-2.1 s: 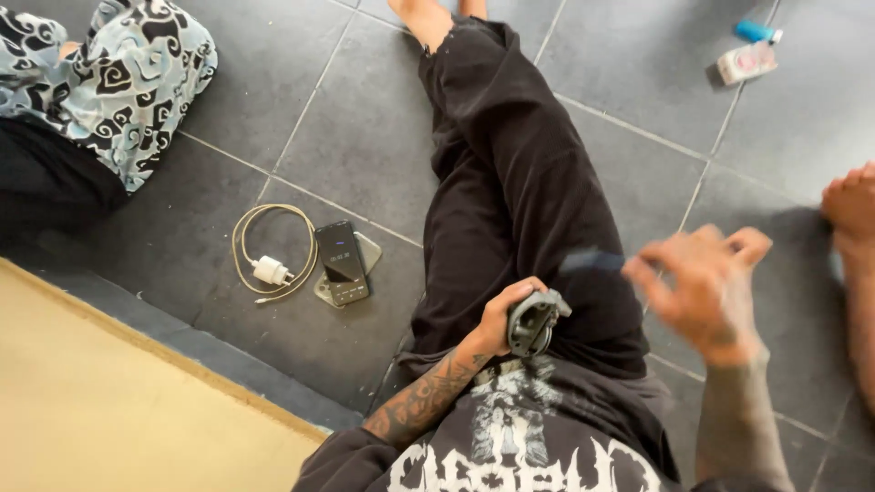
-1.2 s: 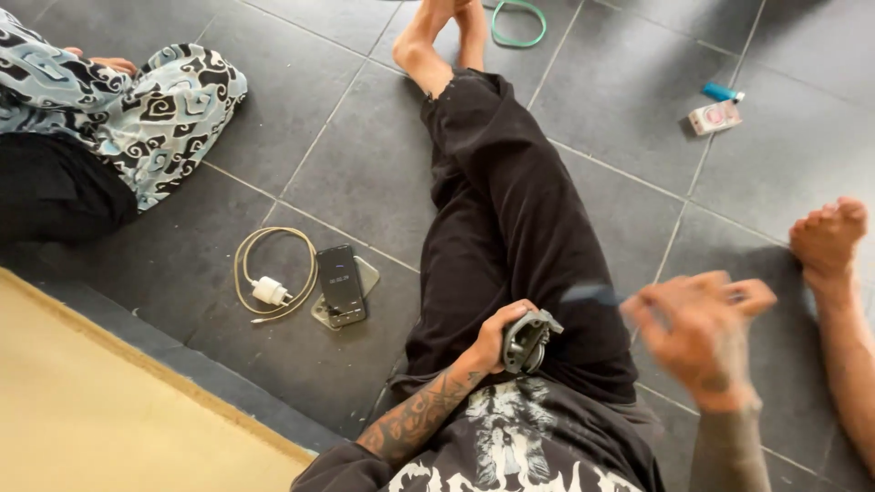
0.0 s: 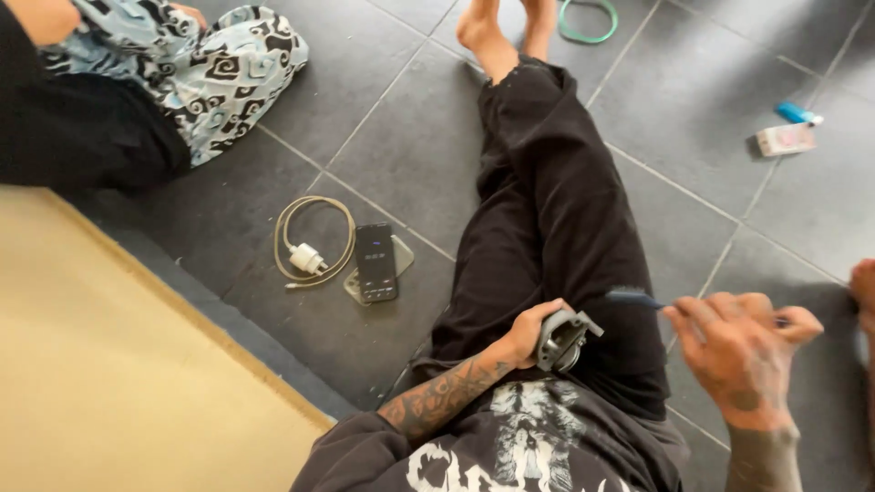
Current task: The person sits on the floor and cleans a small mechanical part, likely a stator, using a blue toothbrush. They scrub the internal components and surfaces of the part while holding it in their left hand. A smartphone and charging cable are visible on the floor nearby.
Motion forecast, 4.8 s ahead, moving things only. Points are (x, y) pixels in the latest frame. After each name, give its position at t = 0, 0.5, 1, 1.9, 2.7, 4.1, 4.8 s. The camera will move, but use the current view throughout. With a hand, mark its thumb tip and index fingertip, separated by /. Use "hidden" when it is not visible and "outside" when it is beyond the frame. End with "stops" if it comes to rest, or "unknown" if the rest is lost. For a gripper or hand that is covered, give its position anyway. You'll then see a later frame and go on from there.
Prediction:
grey metal mechanical part: (563, 340) (564, 343) (565, 342) (568, 343) (568, 339) (509, 201) (540, 289)
blue toothbrush: (662, 306) (622, 325) (595, 348) (639, 317) (603, 342) (668, 362) (548, 312)
left hand: (560, 298)/(576, 324) (565, 303)/(581, 325) (565, 302)/(577, 325) (566, 304)/(580, 324) (568, 300)/(579, 320) (471, 170)/(504, 169) (516, 266)/(531, 271)
right hand: (673, 299)/(685, 322) (630, 324)/(668, 336) (606, 343)/(605, 359) (652, 328)/(681, 298) (605, 341)/(620, 344) (681, 379)/(664, 358) (583, 342)/(559, 306)

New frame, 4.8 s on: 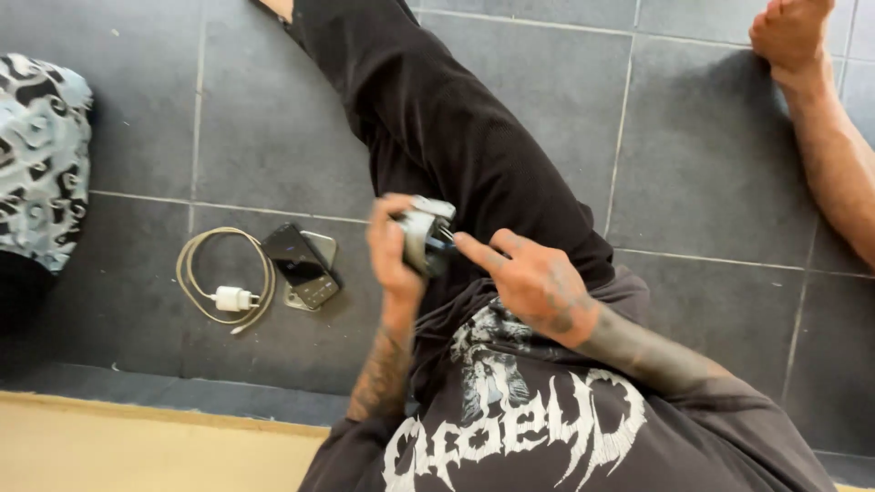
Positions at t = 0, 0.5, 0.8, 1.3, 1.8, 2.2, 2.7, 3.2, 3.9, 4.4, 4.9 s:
grey metal mechanical part: (428, 234) (448, 244) (449, 235) (406, 218) (402, 225) (370, 219) (357, 222) (405, 217) (384, 214) (381, 220) (407, 225)
blue toothbrush: (453, 247) (481, 254) (495, 248) (538, 246) (503, 258) (458, 256) (442, 269) (431, 235) (491, 261) (482, 244) (463, 232)
left hand: (388, 227)/(414, 218) (412, 238)/(435, 228) (418, 227)/(436, 215) (356, 202)/(382, 188) (362, 212)/(385, 201) (321, 223)/(338, 211) (307, 232)/(323, 212) (361, 221)/(377, 203) (337, 218)/(352, 200) (336, 227)/(350, 207) (361, 229)/(378, 208)
right hand: (499, 257)/(459, 236) (507, 258)/(479, 245) (524, 257)/(498, 241) (568, 266)/(541, 237) (531, 265)/(502, 254) (489, 268)/(462, 253) (473, 282)/(445, 266) (455, 246)/(432, 239) (487, 270)/(472, 250) (495, 256)/(483, 237) (481, 251)/(467, 230)

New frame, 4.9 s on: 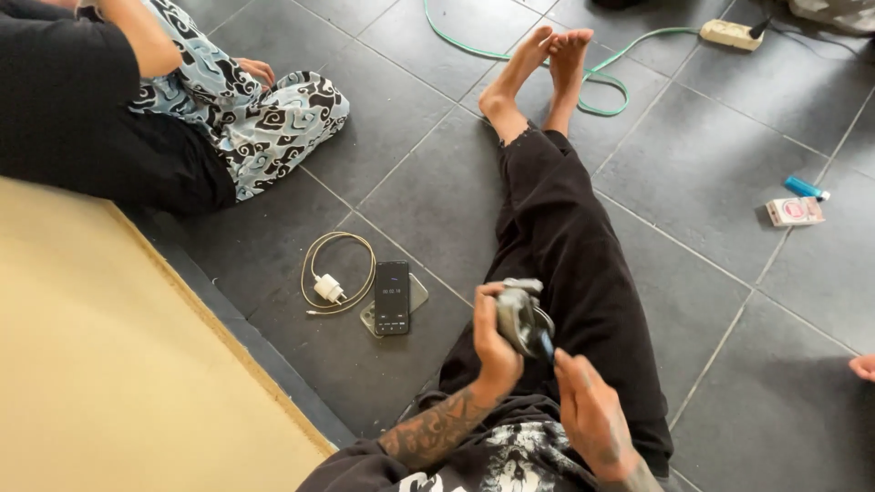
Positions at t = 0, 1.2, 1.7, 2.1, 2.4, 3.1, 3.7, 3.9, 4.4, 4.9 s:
grey metal mechanical part: (522, 317) (539, 331) (511, 296) (543, 331) (537, 328) (523, 319) (543, 337) (563, 350) (557, 372) (567, 381)
blue toothbrush: (551, 353) (549, 347) (560, 354) (560, 327) (547, 346) (544, 385) (567, 377) (571, 374) (574, 396) (574, 401)
left hand: (487, 299)/(508, 293) (510, 309)/(527, 315) (470, 279)/(489, 275) (511, 313)/(528, 315) (503, 308)/(521, 308) (490, 298)/(508, 297) (508, 315)/(529, 312) (543, 328)/(556, 331) (545, 335)/(558, 350) (551, 354)/(567, 360)
right hand: (559, 377)/(555, 353) (555, 371)/(547, 347) (569, 377)/(565, 355) (564, 345)/(558, 322) (558, 370)/(548, 358) (553, 412)/(550, 381) (572, 403)/(573, 374) (572, 395)/(570, 379) (577, 402)/(582, 405) (575, 408)/(574, 408)

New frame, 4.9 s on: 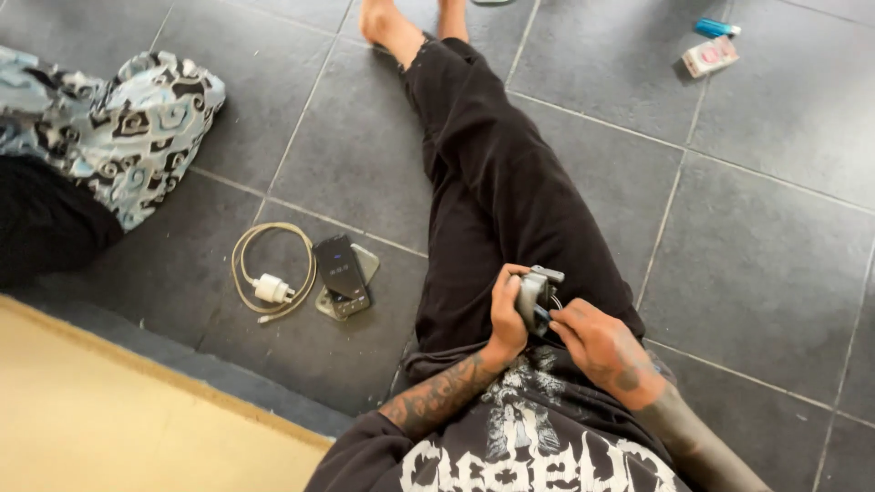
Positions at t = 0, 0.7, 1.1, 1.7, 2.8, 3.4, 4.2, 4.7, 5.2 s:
grey metal mechanical part: (537, 299) (526, 300) (514, 294) (516, 293) (518, 294) (534, 295) (535, 286) (528, 279) (520, 288)
blue toothbrush: (548, 317) (632, 263) (572, 287) (565, 280) (546, 295) (557, 284) (561, 312) (550, 298) (547, 303)
left hand: (515, 279)/(532, 279) (509, 266)/(528, 271) (497, 265)/(515, 270) (497, 262)/(519, 267) (500, 263)/(522, 268) (519, 267)/(534, 272) (533, 276)/(534, 273) (528, 272)/(527, 265) (505, 285)/(516, 266)
right hand: (550, 324)/(549, 323) (619, 261)/(620, 269) (562, 288)/(559, 293) (550, 282)/(548, 289) (543, 299)/(541, 291) (549, 284)/(553, 286) (565, 315)/(560, 305) (554, 303)/(551, 301) (549, 304)/(546, 302)

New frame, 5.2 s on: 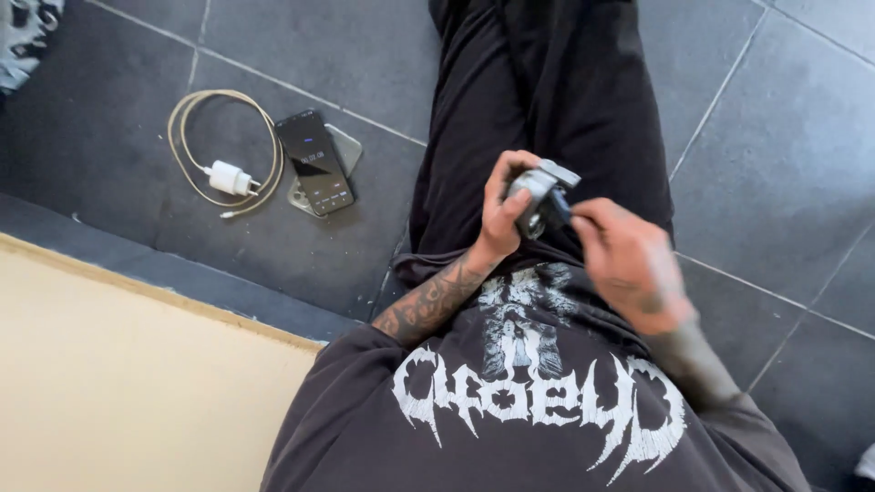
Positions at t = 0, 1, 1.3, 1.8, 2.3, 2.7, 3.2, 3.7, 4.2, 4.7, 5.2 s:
grey metal mechanical part: (541, 195) (524, 179) (523, 184) (523, 170) (545, 197) (531, 177) (533, 182) (534, 176) (547, 182) (546, 189) (548, 190)
blue toothbrush: (571, 215) (540, 214) (537, 224) (528, 185) (564, 210) (548, 208) (533, 196) (541, 190) (578, 212) (562, 214) (580, 229)
left hand: (526, 192)/(538, 165) (491, 157)/(512, 153) (489, 166)/(507, 154) (499, 148)/(507, 147) (537, 177)/(541, 170) (511, 146)/(524, 148) (512, 150)/(531, 149) (514, 144)/(528, 148) (535, 157)/(536, 157) (536, 163)/(538, 167) (535, 160)/(539, 163)
right hand: (575, 217)/(570, 213) (540, 226)/(537, 217) (539, 232)/(536, 224) (539, 207)/(527, 182) (588, 229)/(565, 207) (570, 234)/(549, 209) (557, 223)/(533, 197) (564, 215)/(539, 186) (599, 226)/(576, 210) (576, 228)/(559, 217) (599, 234)/(575, 230)

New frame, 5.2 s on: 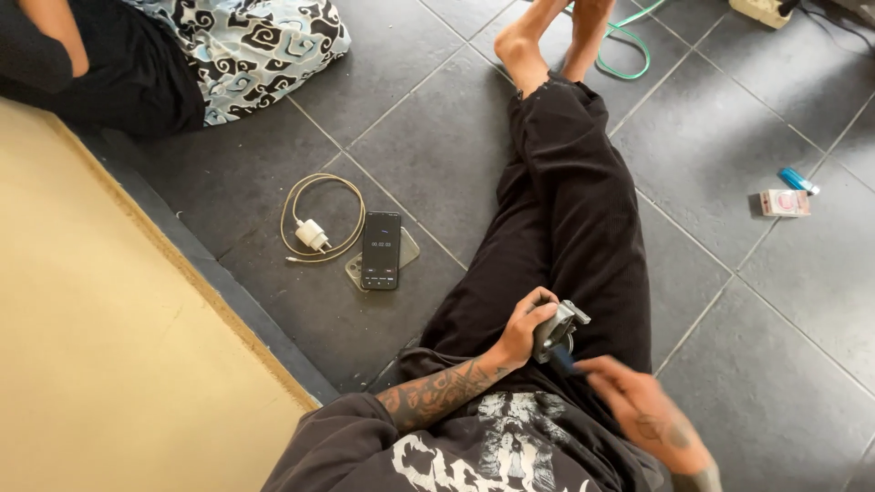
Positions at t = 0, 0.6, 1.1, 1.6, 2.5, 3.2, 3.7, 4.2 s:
blue toothbrush: (577, 369) (573, 369) (595, 322) (589, 340) (583, 343) (623, 330) (629, 321) (613, 328)
left hand: (554, 304)/(556, 309) (547, 311)/(552, 313) (545, 298)/(550, 302) (553, 298)/(562, 303) (542, 289)/(554, 296) (543, 291)/(552, 302) (539, 291)/(551, 297) (534, 291)/(550, 297)
right hand: (592, 377)/(573, 370) (589, 375)/(567, 368) (602, 337)/(600, 317) (595, 348)/(589, 339) (584, 349)/(582, 341) (621, 338)/(622, 335) (626, 325)/(627, 324) (608, 331)/(607, 333)

